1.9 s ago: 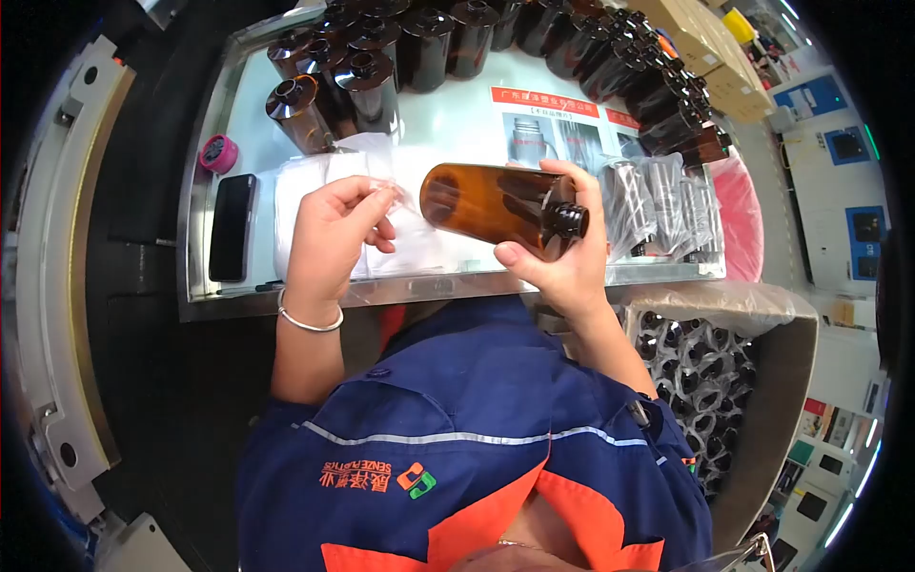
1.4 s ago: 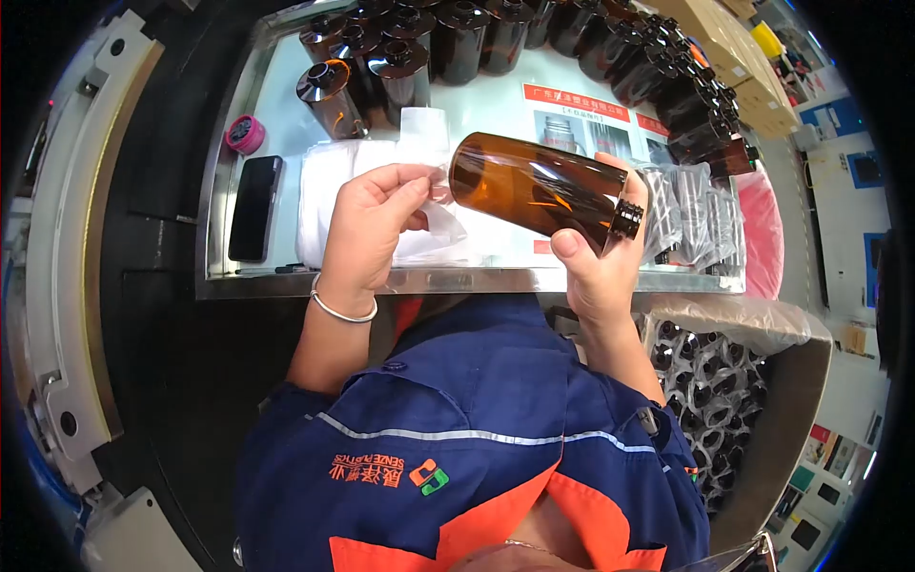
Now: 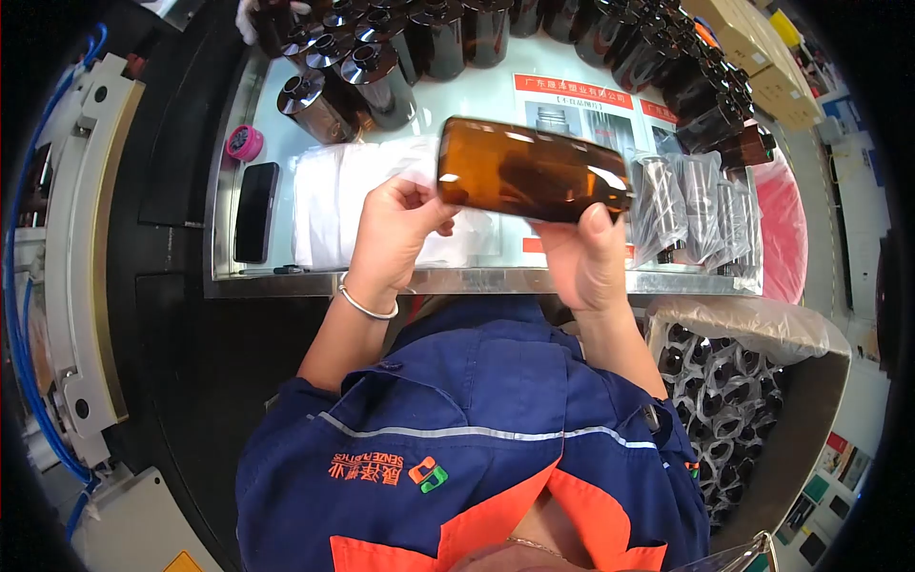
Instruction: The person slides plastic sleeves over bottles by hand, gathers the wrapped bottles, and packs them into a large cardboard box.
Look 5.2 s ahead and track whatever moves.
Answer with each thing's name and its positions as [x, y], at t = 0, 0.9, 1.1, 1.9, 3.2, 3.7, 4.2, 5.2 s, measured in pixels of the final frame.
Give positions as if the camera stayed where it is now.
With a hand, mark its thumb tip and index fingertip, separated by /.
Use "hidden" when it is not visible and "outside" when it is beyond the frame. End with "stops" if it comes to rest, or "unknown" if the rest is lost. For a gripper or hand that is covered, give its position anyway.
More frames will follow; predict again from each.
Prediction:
amber bottle: [533, 172] [550, 213] [547, 183] [624, 161] stops
amber bottle: hidden [441, 33] [441, 33] [441, 33] [400, 233] [475, 169] [526, 181] [573, 159]
clear plastic sleeve: [446, 222] [457, 202] [520, 153] [624, 161] stops
clear plastic sleeve: hidden hidden hidden [449, 177] [338, 202] [440, 240] [451, 245] [573, 159]
left hand: [463, 204]/[454, 189] [443, 174]/[446, 168] [494, 213]/[495, 214] [493, 216]/[456, 197] [312, 187]/[321, 194] [459, 204]/[449, 175] [475, 196]/[474, 172] [423, 201]/[403, 198]
right hand: [598, 207]/[562, 147] [544, 285]/[598, 205] [537, 254]/[583, 172] [457, 140]/[457, 74] [421, 268]/[393, 196] [546, 196]/[511, 144] [590, 221]/[554, 152] [487, 193]/[481, 136]

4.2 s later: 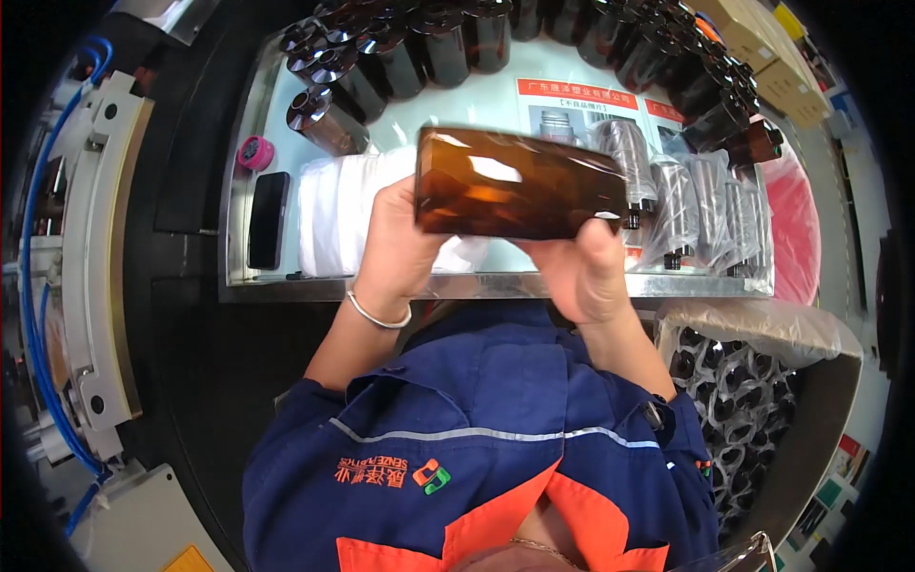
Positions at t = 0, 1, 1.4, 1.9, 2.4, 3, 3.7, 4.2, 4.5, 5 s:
amber bottle: [522, 186] [574, 162] stops
amber bottle: [327, 123] [327, 123] [307, 118] [438, 145] [496, 150] [524, 136] [535, 178] stops
amber bottle: hidden [486, 30] [486, 30] [486, 30] [486, 30] [486, 30] [485, 66] [562, 158] [493, 210] [432, 132]
clear plastic sleeve: [455, 250] [574, 162] stops
clear plastic sleeve: hidden [430, 202] [424, 232] [433, 223] [435, 212] [525, 140] [520, 166] stops
clear plastic sleeve: hidden hidden hidden hidden hidden [376, 173] [406, 191] [456, 196] [466, 193] [427, 119]
left hand: [473, 203]/[471, 179] [428, 207]/[409, 205] [415, 205]/[403, 213] [421, 197]/[416, 188] [409, 195]/[405, 188] [291, 179]/[287, 173] [364, 176]/[358, 173] [430, 161]/[432, 149] [483, 262]/[473, 250] [424, 108]/[457, 112]
right hand: [581, 224]/[548, 156] [488, 198]/[480, 143] [311, 164]/[305, 105] [485, 134]/[466, 115] [502, 181]/[542, 120] [490, 197]/[472, 141] [468, 72]/[524, 22] [587, 202]/[616, 120] [481, 260]/[485, 184] [568, 127]/[610, 97]

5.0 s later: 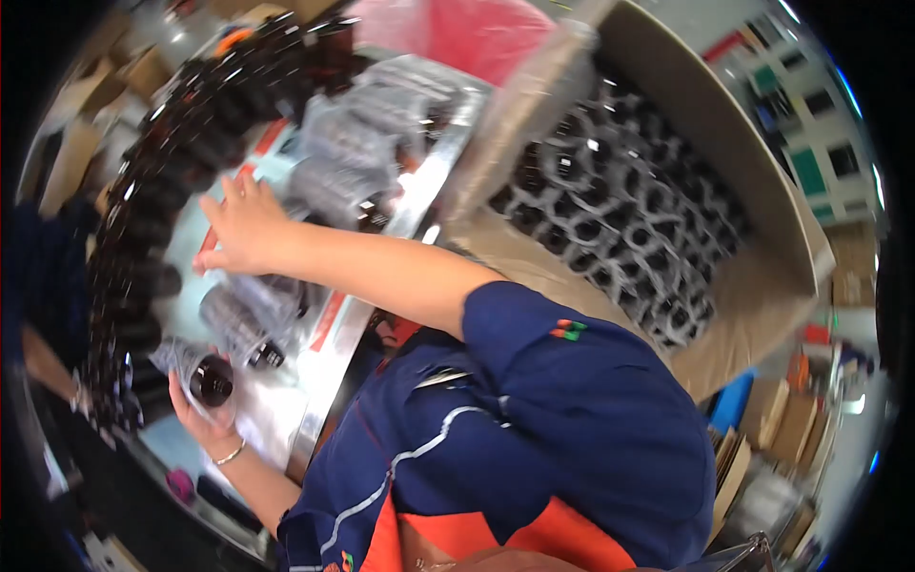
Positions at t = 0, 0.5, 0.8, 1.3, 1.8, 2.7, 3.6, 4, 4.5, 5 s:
amber bottle: [277, 235] [285, 249] [290, 257] [713, 241] [726, 301] hidden hidden hidden hidden hidden
amber bottle: [272, 296] [272, 296] [299, 306] [697, 237] [709, 268] hidden hidden hidden hidden hidden
amber bottle: [240, 326] [240, 326] [240, 326] [650, 203] [704, 238] hidden hidden hidden hidden hidden
amber bottle: [197, 375] [223, 393] [211, 383] [601, 153] [679, 214] hidden hidden hidden hidden hidden
amber bottle: hidden hidden hidden hidden hidden hidden [139, 395] [139, 386] [185, 422] [224, 363]
clear plastic sleeve: [277, 234] [285, 249] [289, 257] [712, 241] [725, 301] hidden hidden hidden hidden hidden
clear plastic sleeve: [272, 296] [272, 296] [299, 306] [697, 237] [709, 268] hidden hidden hidden hidden hidden
clear plastic sleeve: [237, 323] [237, 323] [237, 323] [643, 201] [704, 238] hidden hidden hidden hidden hidden
clear plastic sleeve: [189, 369] [213, 383] [198, 372] [600, 144] [679, 214] hidden hidden hidden hidden hidden
clear plastic sleeve: hidden hidden hidden hidden hidden hidden [221, 428] [215, 439] [218, 467] [221, 368]
left hand: [175, 377]/[187, 352] [259, 387]/[218, 358] [281, 360]/[246, 311] [597, 145]/[604, 154] [689, 229]/[687, 266] [419, 300]/[411, 273] [251, 414]/[248, 424] [242, 428]/[244, 434] [224, 449]/[221, 444] [209, 438]/[210, 434]
right hand: [211, 286]/[203, 227] [298, 324]/[289, 227] [291, 304]/[287, 216] [730, 280]/[727, 247] [729, 302]/[737, 305] [672, 207]/[674, 216] [163, 388]/[123, 345] [154, 389]/[120, 347] [187, 391]/[188, 379] [284, 360]/[228, 358]

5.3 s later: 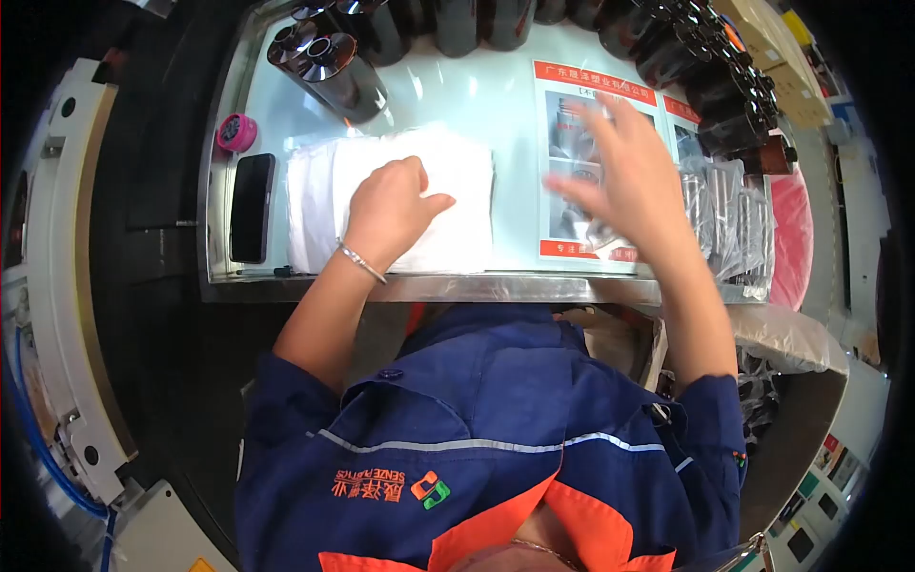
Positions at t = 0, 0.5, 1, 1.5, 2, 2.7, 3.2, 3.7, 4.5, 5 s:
amber bottle: [606, 177] [649, 162] stops
amber bottle: hidden [552, 23] [527, 159] [525, 224] [444, 221] [605, 142] stops
amber bottle: hidden [450, 15] [450, 15] [450, 15] [450, 15] [450, 15] [471, 19] [535, 147] [554, 114] [554, 114]
amber bottle: [345, 76] [345, 76] [345, 76] [345, 76] [345, 76] [345, 76] [345, 76] [345, 76] [345, 76] [378, 77]
clear plastic sleeve: [602, 176] [649, 161] stops
clear plastic sleeve: [436, 179] [438, 196] [455, 220] [491, 182] [459, 226] [605, 142] stops
clear plastic sleeve: hidden hidden hidden hidden hidden [440, 181] [437, 181] [444, 197] [551, 117] [551, 117]
clear plastic sleeve: hidden hidden hidden hidden hidden hidden hidden hidden [441, 177] [431, 193]
left hand: [437, 194]/[413, 192] [421, 192]/[414, 198] [422, 204]/[419, 201] [474, 259]/[476, 255] [475, 307]/[476, 302] [429, 192]/[408, 191] [406, 187]/[401, 196] [396, 176]/[405, 169] [430, 201]/[408, 195] [402, 186]/[401, 187]
right hand: [562, 171]/[577, 107] [540, 29]/[594, 7] [583, 159]/[531, 135] [513, 274]/[556, 194] [483, 281]/[491, 171] [534, 174]/[533, 132] [463, 32]/outside [565, 153]/[548, 108] [465, 153]/[463, 96] [364, 91]/[406, 23]

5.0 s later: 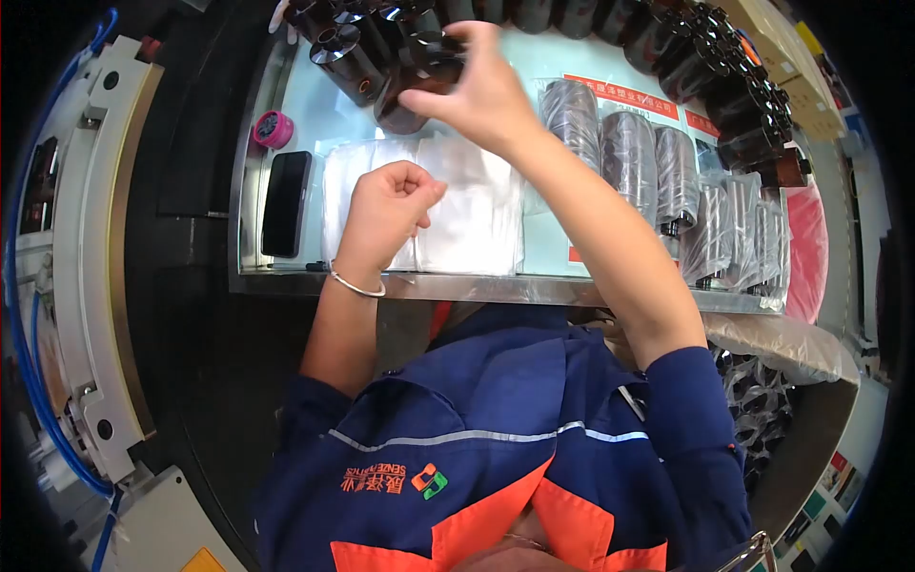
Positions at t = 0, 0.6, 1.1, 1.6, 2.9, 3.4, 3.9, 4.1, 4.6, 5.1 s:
amber bottle: [676, 177] [676, 177] [676, 177] [676, 177] [676, 177] [675, 163] [659, 182] [653, 167] [751, 468] [747, 507]
amber bottle: [629, 162] [629, 162] [629, 162] [629, 162] [629, 162] [629, 162] [635, 167] [636, 165] [744, 423] [745, 465]
amber bottle: [570, 126] [570, 126] [570, 126] [570, 126] [570, 126] [570, 126] [621, 139] [690, 221] [766, 391] [758, 442]
amber bottle: [419, 83] [538, 156] [477, 192] [529, 116] [529, 116] [529, 116] [515, 107] [525, 113] [729, 314] [767, 409]
amber bottle: hidden [528, 26] [528, 26] [528, 26] [538, 220] [481, 84] [471, 68] [488, 78] [763, 291] [796, 399]
clear plastic sleeve: [676, 177] [676, 177] [676, 177] [676, 177] [676, 177] [675, 163] [659, 182] [652, 166] [751, 467] [746, 506]
clear plastic sleeve: [629, 162] [629, 162] [629, 162] [629, 162] [629, 162] [629, 162] [635, 167] [636, 165] [744, 423] [745, 465]
clear plastic sleeve: [570, 126] [570, 126] [570, 126] [570, 126] [570, 126] [570, 126] [570, 137] [634, 197] [743, 362] [754, 437]
clear plastic sleeve: [466, 197] [460, 200] [457, 182] [529, 112] [529, 112] [529, 112] [519, 104] [525, 113] [730, 315] [767, 409]
clear plastic sleeve: hidden hidden hidden [461, 191] [491, 196] [470, 83] [457, 68] [464, 76] [747, 271] [795, 396]
left hand: [441, 188]/[439, 188] [416, 166]/[426, 163] [455, 192]/[463, 190] [456, 200]/[439, 195] [475, 211]/[481, 190] [455, 53]/[492, 59] [409, 59]/[472, 61] [420, 66]/[458, 56] [734, 225]/[752, 263] [807, 370]/[798, 411]
right hand: [409, 94]/[449, 33] [562, 193]/[581, 119] [471, 222]/[465, 137] [509, 53]/outside [506, 284]/[540, 194] [634, 174]/[699, 151] [701, 184]/[662, 157] [713, 201]/[673, 162] [749, 491]/[766, 448] [731, 523]/[750, 490]

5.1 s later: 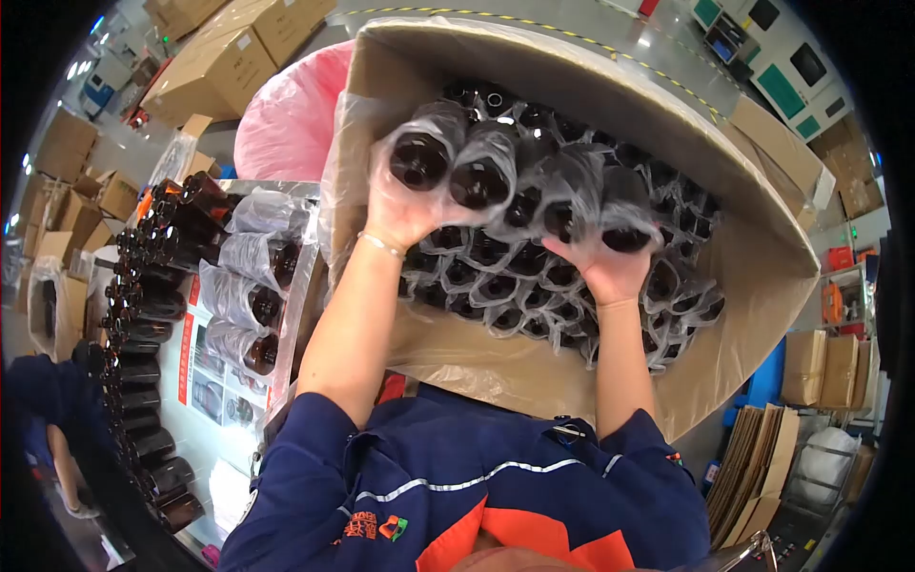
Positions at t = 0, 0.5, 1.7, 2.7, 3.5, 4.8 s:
amber bottle: [423, 149] [417, 167] hidden hidden hidden hidden
amber bottle: hidden hidden [153, 457] [181, 450] [198, 489] [193, 409]
clear plastic sleeve: [423, 149] [417, 167] hidden hidden hidden hidden
clear plastic sleeve: hidden hidden hidden [227, 508] [193, 499] [191, 409]
left hand: [375, 142]/[447, 136] [308, 335]/[348, 318] [241, 534]/[246, 533] [229, 515]/[236, 521] [202, 515]/[200, 510] [201, 517]/[202, 516]
right hand: [660, 228]/[601, 200] [626, 200]/[620, 190] [230, 310]/[219, 283] [188, 463]/[157, 428] [217, 507]/[163, 483] [229, 425]/[202, 430]

